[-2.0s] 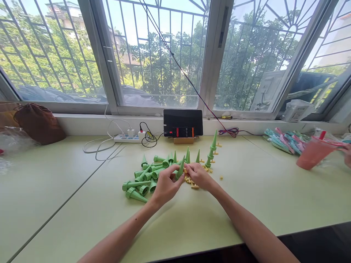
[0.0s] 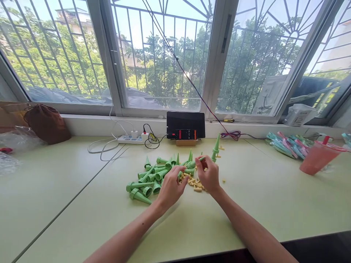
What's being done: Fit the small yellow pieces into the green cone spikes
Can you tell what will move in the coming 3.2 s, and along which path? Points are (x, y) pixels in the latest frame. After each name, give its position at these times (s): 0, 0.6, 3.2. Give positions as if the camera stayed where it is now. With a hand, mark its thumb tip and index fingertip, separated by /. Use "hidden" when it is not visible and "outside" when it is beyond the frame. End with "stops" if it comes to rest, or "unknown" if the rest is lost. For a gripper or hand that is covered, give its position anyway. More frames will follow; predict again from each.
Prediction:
left hand: (188, 176)/(187, 171) (189, 181)/(192, 182) (194, 203)/(201, 189)
right hand: (197, 159)/(197, 162) (207, 151)/(206, 153) (191, 160)/(192, 168)

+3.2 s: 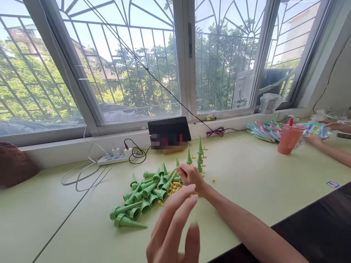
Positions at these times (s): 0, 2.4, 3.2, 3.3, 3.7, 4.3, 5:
green cone spike: (169, 183) (169, 183) (171, 182) (171, 182) (170, 183) (171, 182) (171, 175)
left hand: (182, 217)/(186, 201) (178, 191)/(182, 192) (170, 186)/(171, 184) (170, 188)/(170, 186) (170, 191)/(170, 187) (171, 187)/(171, 185) (172, 181)/(169, 177)

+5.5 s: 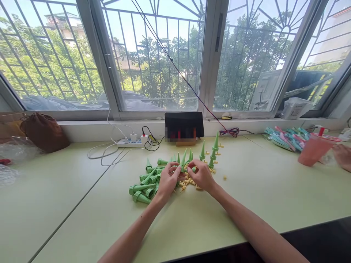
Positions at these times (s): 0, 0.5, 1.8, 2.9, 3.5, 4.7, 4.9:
green cone spike: (183, 161) (184, 162) (182, 161) (181, 160) (180, 162) (182, 171) (183, 172)
left hand: (184, 166)/(180, 165) (184, 166)/(181, 166) (183, 166)/(182, 164) (184, 167)/(181, 164) (185, 169)/(180, 165) (186, 177)/(182, 174) (186, 178)/(182, 174)
right hand: (189, 168)/(189, 170) (187, 169)/(186, 171) (187, 166)/(190, 167) (187, 167)/(186, 169) (187, 167)/(186, 170) (189, 172)/(189, 179) (189, 173)/(188, 180)

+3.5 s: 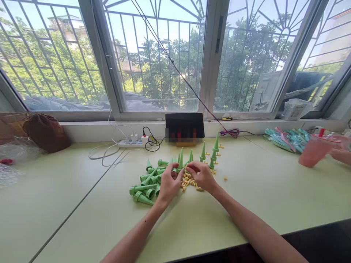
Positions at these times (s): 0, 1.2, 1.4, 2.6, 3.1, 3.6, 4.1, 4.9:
green cone spike: (180, 162) (183, 172) (184, 173) (182, 170) (182, 164) (182, 170) (182, 169) (181, 167)
small yellow valve piece: (185, 168) (187, 175) (188, 175) (186, 171) (188, 166) (187, 173) (186, 171) (186, 169)
left hand: (185, 169)/(181, 166) (186, 177)/(183, 174) (187, 178)/(183, 175) (187, 178)/(183, 172) (188, 172)/(186, 168) (186, 177)/(186, 172) (185, 176)/(185, 163) (186, 176)/(184, 165)
right hand: (187, 168)/(186, 170) (190, 173)/(189, 179) (189, 174)/(189, 180) (190, 170)/(188, 175) (191, 166)/(187, 166) (191, 171)/(188, 173) stops

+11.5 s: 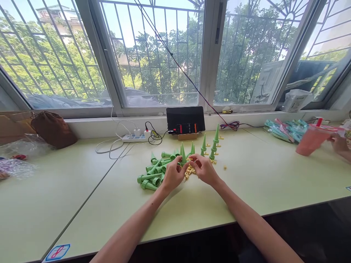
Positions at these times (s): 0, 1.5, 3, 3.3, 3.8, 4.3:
right hand: (190, 162)/(188, 160) (191, 160)/(189, 159) (190, 164)/(189, 165) (191, 162)/(194, 170) (190, 161)/(191, 167) (190, 162)/(188, 159)

